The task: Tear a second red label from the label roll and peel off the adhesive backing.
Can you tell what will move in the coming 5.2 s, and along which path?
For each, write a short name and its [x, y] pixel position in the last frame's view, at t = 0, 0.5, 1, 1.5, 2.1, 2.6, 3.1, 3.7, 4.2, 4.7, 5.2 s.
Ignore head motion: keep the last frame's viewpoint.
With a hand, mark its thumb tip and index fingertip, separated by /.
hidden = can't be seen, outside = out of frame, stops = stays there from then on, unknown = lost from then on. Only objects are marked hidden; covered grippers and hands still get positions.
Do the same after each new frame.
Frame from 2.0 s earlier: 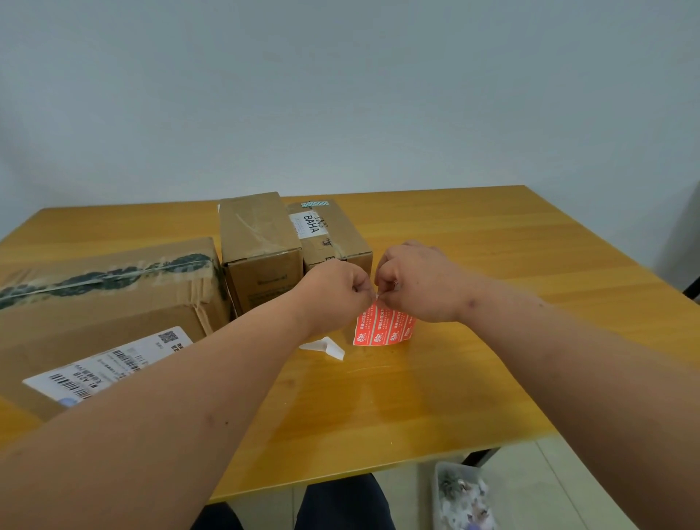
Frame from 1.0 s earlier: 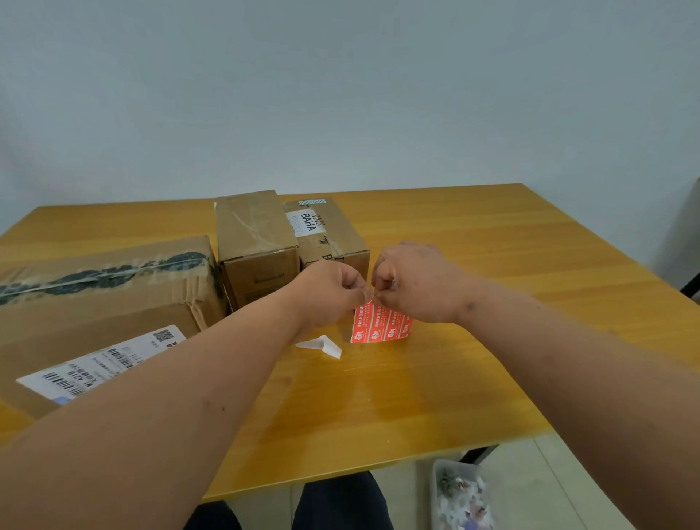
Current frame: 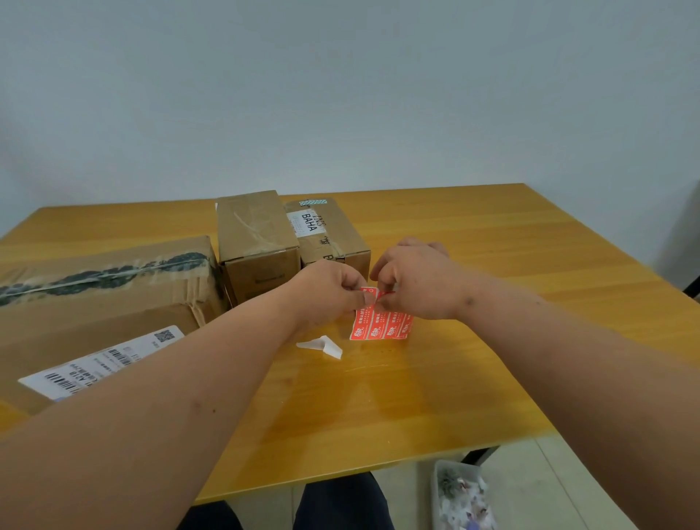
red label: [362, 315] [362, 311] [362, 307] [360, 304] [362, 300] [362, 303] [362, 304] [363, 299] [364, 297] [366, 293] [366, 291]

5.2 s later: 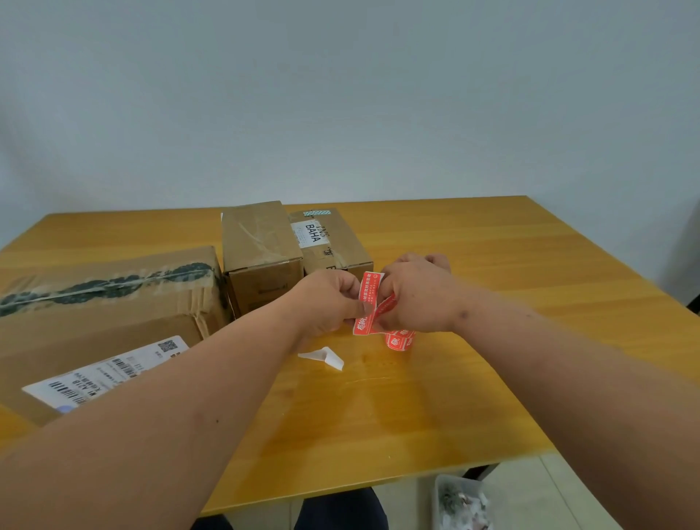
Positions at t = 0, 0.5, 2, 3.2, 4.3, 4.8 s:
red label: [367, 303] [366, 303] [354, 287] [321, 289] [150, 234] [110, 218]
left hand: [372, 310]/[369, 308] [371, 310]/[366, 306] [357, 297]/[353, 290] [316, 283]/[315, 284] [139, 227]/[137, 248] [56, 202]/[73, 211]
right hand: [363, 322]/[377, 312] [366, 319]/[387, 316] [372, 312]/[381, 311] [340, 258]/[351, 273] [144, 230]/[153, 247] [254, 244]/[262, 251]

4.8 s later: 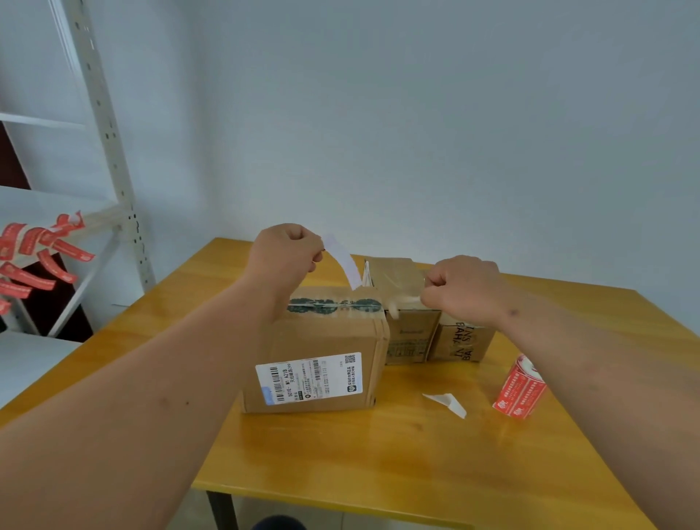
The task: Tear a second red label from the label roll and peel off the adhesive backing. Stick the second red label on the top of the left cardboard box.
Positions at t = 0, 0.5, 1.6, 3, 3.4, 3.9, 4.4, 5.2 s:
red label: [342, 259] [364, 263] [339, 282] [312, 296] [311, 300] stops
white backing paper strip: [400, 303] [385, 398] stops
left hand: [316, 243]/[322, 250] [340, 244]/[348, 250] [319, 282]/[322, 267] [287, 296]/[289, 289] [286, 299]/[285, 294] stops
right hand: [429, 294]/[440, 300] [422, 316]/[452, 322] [345, 276]/[354, 270] [328, 288]/[330, 288] [332, 298]/[337, 292] [329, 297]/[336, 290] stops

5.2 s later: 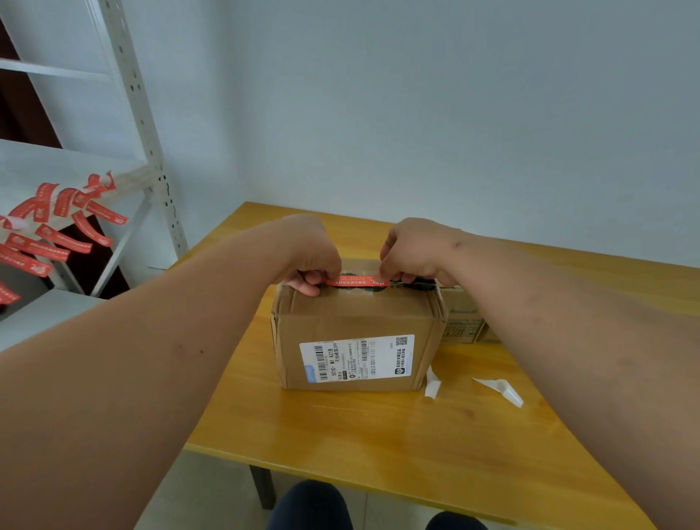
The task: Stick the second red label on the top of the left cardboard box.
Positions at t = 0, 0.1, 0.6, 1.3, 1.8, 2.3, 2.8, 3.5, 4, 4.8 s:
red label: [358, 281] [358, 281] [356, 280] [355, 281] [357, 281] [332, 218] stops
large cardboard box with dark tape: [357, 329] [357, 329] [357, 329] [357, 329] [357, 329] [357, 329] [353, 329] [328, 266] [347, 275] [350, 259]
left hand: [331, 278]/[331, 271] [331, 277]/[329, 271] [351, 266]/[324, 261] [357, 282]/[327, 262] [313, 286]/[321, 259] [325, 269]/[326, 257] [341, 338]/[345, 265] [334, 242]/[294, 252] [401, 223]/[384, 197] [564, 353]/[568, 341]
right hand: [376, 278]/[382, 267] [377, 278]/[383, 268] [369, 268]/[389, 257] [355, 277]/[383, 258] [387, 282]/[383, 263] [387, 277]/[384, 266] [369, 296]/[372, 273] [357, 271]/[356, 239] [431, 237]/[423, 231] [619, 341]/[586, 329]

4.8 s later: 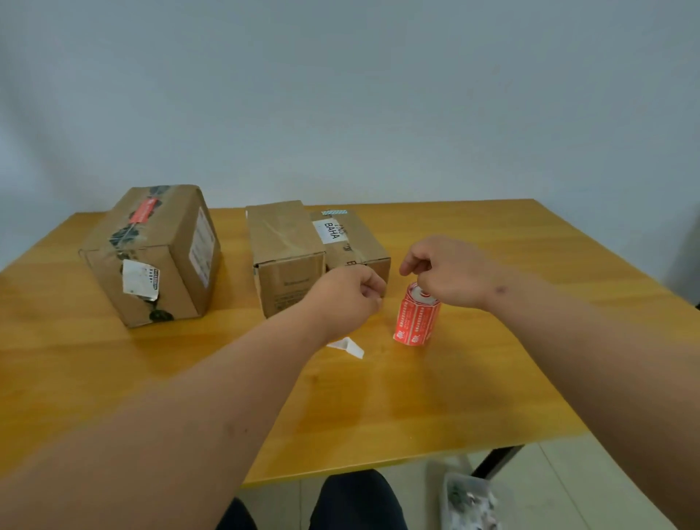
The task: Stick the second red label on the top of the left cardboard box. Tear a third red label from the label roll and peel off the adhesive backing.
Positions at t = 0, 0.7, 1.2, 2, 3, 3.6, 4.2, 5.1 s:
left hand: [379, 299]/[386, 286] [415, 315]/[410, 311] [426, 318]/[406, 311] [403, 299]/[398, 295] [397, 289]/[395, 298] stops
right hand: [421, 275]/[399, 271] [425, 282]/[407, 277] [422, 283]/[407, 283] [406, 296]/[410, 297] [404, 298]/[411, 296] [406, 298]/[411, 300] [403, 297]/[410, 300] [401, 300]/[403, 294]

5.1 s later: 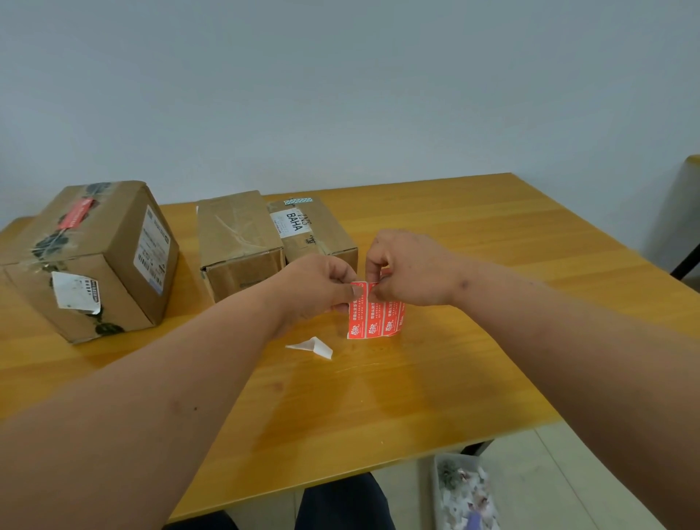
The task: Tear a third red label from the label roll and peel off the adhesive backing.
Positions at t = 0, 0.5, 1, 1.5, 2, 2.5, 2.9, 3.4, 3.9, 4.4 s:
left hand: [365, 289]/[361, 296] [371, 289]/[366, 297] [366, 283]/[363, 295] [374, 286]/[368, 291] [368, 290]/[365, 297] [366, 286]/[365, 292] [368, 294]/[365, 295] [367, 295]/[367, 296] [367, 303]/[368, 298] [369, 302]/[370, 297]
right hand: [367, 295]/[368, 288] [368, 297]/[377, 292] [365, 297]/[377, 291] [366, 298]/[381, 293] [365, 304]/[389, 298] [364, 305]/[386, 298] [364, 303]/[390, 300] [367, 302]/[390, 300] [366, 306]/[391, 301] [367, 307]/[381, 298]

